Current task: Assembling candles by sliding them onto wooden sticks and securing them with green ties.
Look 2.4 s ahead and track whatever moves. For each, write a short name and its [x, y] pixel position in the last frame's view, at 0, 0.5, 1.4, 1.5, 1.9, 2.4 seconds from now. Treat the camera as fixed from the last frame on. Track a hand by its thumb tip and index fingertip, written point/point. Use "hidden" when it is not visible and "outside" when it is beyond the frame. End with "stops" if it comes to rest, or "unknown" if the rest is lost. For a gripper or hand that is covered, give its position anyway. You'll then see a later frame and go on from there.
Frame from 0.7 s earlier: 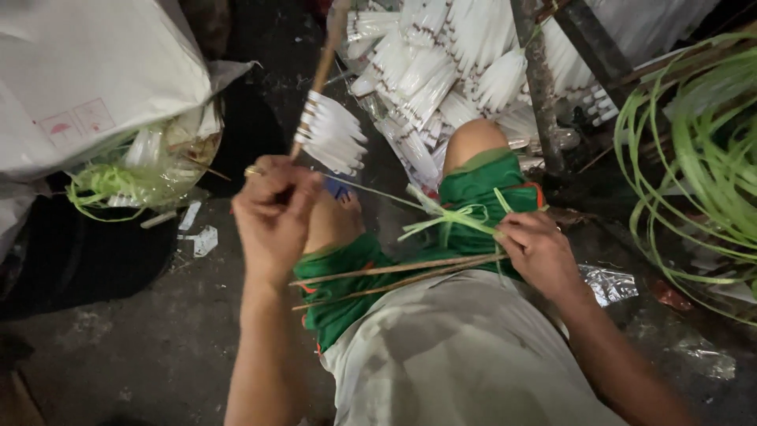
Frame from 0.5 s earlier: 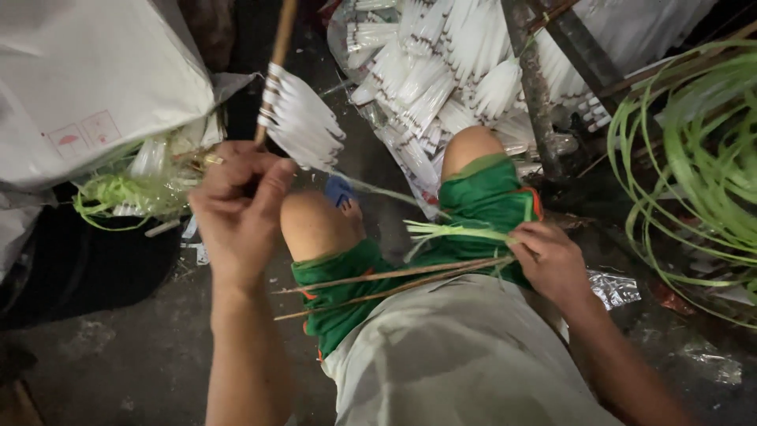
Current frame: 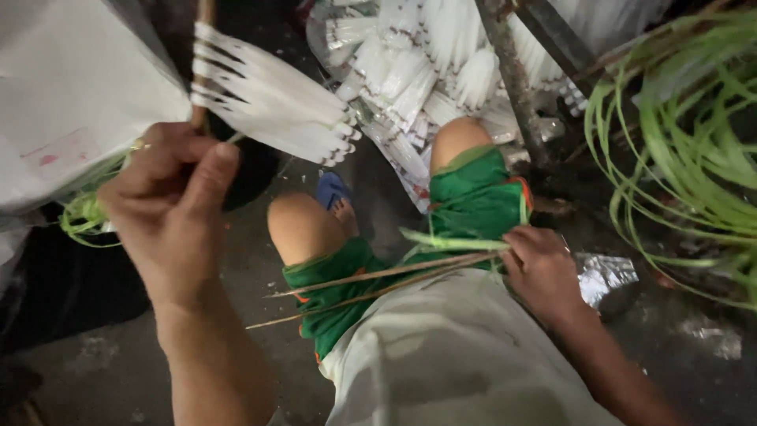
wooden stick with white candles: [254, 89] [305, 131] [351, 200] [340, 207] [278, 276] [249, 316]
single green tie: [237, 138] [299, 172] [375, 214] [370, 215] hidden hidden
bundle of green ties: [457, 243] [444, 233] stops
left hand: [231, 143]/[225, 156] [298, 179]/[302, 187] [350, 242]/[349, 260] [339, 249]/[342, 264] [246, 312]/[246, 312] [254, 332]/[240, 337]
right hand: [503, 252]/[506, 240] [506, 246]/[505, 213] [427, 147]/[411, 132] [419, 151]/[403, 132] [389, 86]/[387, 86] [271, 233]/[271, 236]

